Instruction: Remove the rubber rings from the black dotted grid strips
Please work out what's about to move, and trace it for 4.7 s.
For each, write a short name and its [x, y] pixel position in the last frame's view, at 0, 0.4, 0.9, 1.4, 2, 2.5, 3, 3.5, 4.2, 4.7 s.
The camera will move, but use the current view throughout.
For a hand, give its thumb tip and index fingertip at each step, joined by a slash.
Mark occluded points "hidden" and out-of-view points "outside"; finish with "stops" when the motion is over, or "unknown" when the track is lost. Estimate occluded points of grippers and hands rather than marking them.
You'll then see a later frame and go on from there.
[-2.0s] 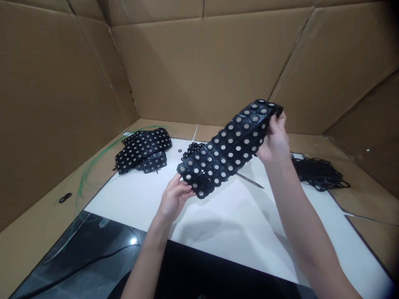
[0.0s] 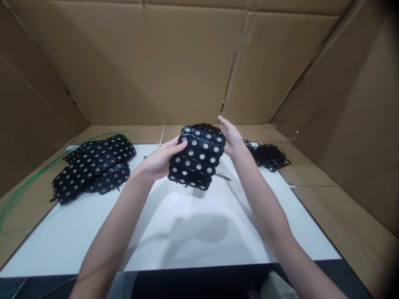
black dotted rubber grid strip: [198, 153] [188, 143] [181, 141] [182, 143] [187, 147] [184, 149] [184, 147] [185, 148] [182, 147] [186, 151]
left hand: [188, 144]/[195, 137] [176, 131]/[182, 124] [169, 128]/[176, 121] [172, 131]/[179, 124] [176, 140]/[184, 125] [164, 132]/[168, 134] [169, 134]/[175, 129] [170, 139]/[174, 131] [166, 146]/[173, 125] [171, 154]/[179, 124]
right hand: [219, 114]/[213, 114] [206, 122]/[196, 130] [208, 124]/[199, 115] [206, 134]/[200, 116] [207, 128]/[207, 110] [202, 137]/[204, 108] [208, 138]/[203, 114] [206, 129]/[207, 114] [204, 133]/[210, 107] [206, 131]/[210, 112]

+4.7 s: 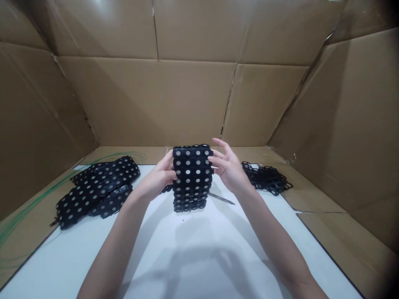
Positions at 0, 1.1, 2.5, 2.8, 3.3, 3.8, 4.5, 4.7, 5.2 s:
black dotted rubber grid strip: [192, 175] [193, 173] [193, 176] [194, 177] [193, 180] [193, 185] [192, 203] [189, 215] [192, 217]
left hand: [179, 178]/[186, 151] [179, 163]/[184, 149] [180, 160]/[183, 153] [180, 162]/[183, 150] [181, 158]/[186, 152] [181, 159]/[187, 156] [188, 177]/[186, 164] [188, 191]/[185, 177] [188, 202]/[185, 187]
right hand: [210, 157]/[213, 140] [213, 164]/[215, 137] [212, 153]/[214, 137] [212, 154]/[214, 137] [210, 157]/[209, 142] [209, 156]/[207, 149] [208, 172]/[206, 164] [213, 193]/[210, 189] [228, 195]/[220, 192]

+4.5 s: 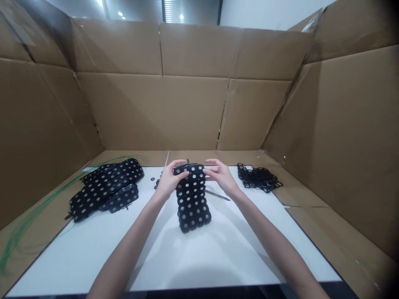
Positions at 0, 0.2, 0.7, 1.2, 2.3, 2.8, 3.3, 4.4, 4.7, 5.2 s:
black dotted rubber grid strip: [193, 196] [190, 207] [193, 210] [198, 209] [197, 212] [197, 214] stops
thin pointed metal tool: [218, 195] [212, 194] [219, 189] hidden [215, 193] [214, 197] [214, 197] [223, 191] [212, 196] [211, 199]
left hand: [189, 173]/[188, 163] [189, 186]/[187, 175] [189, 196]/[186, 184] [201, 194]/[195, 177] [200, 201]/[201, 190] [200, 204]/[202, 193] stops
right hand: [206, 169]/[205, 164] [211, 190]/[209, 188] [225, 193]/[218, 191] [206, 187]/[207, 184] [206, 195]/[207, 197] [207, 197]/[207, 199] [206, 197]/[207, 201] [224, 191]/[215, 183] [211, 199]/[205, 199] [210, 202]/[204, 201]

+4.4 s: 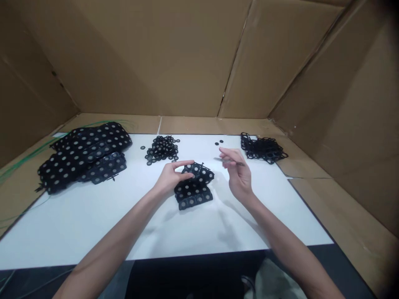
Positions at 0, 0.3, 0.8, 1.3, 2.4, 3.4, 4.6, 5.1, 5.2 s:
thin pointed metal tool: [229, 161] [213, 168] [211, 171] [211, 171] [205, 176] [216, 173] [214, 173] stops
right hand: [229, 161]/[217, 152] [211, 171]/[203, 171] [209, 173]/[202, 173] [209, 174]/[201, 173] [202, 177]/[194, 177] [215, 173]/[208, 174] [211, 175]/[204, 176] stops

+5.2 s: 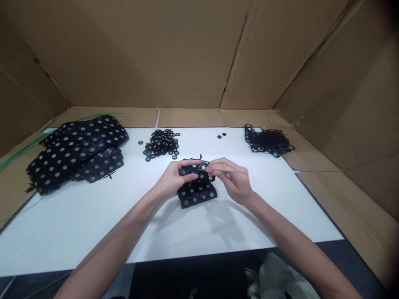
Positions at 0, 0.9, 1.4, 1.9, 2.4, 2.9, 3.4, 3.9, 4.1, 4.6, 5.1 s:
thin pointed metal tool: [218, 171] [216, 172] [216, 172] [213, 174] [230, 162] [225, 168] [225, 167] [224, 170] [219, 174] [217, 176] [228, 171]
right hand: [215, 172]/[208, 175] [214, 174]/[207, 176] [213, 175]/[206, 176] [210, 176]/[202, 178] [230, 162]/[220, 167] [222, 168]/[214, 171] [222, 168]/[214, 171] [219, 171]/[212, 172] [215, 176]/[209, 177] [214, 177]/[208, 177] [224, 172]/[216, 173]

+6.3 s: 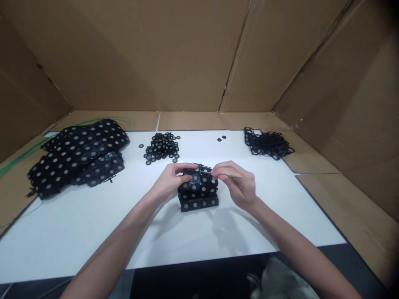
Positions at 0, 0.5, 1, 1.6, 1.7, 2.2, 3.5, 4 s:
thin pointed metal tool: [224, 174] [217, 179] [215, 181] [212, 189] [212, 189] [211, 186] [219, 179] [215, 184]
left hand: [194, 177]/[199, 168] [201, 185]/[202, 169] [200, 185]/[204, 170] [198, 181]/[203, 168] [199, 181]/[203, 169] [200, 183]/[204, 169] [201, 178]/[201, 166] [201, 179]/[202, 166]
right hand: [221, 176]/[213, 178] [217, 180]/[210, 182] [216, 182]/[209, 184] [209, 189]/[204, 190] [209, 189]/[204, 191] [208, 187]/[202, 190] [217, 181]/[209, 181] [213, 185]/[207, 185]

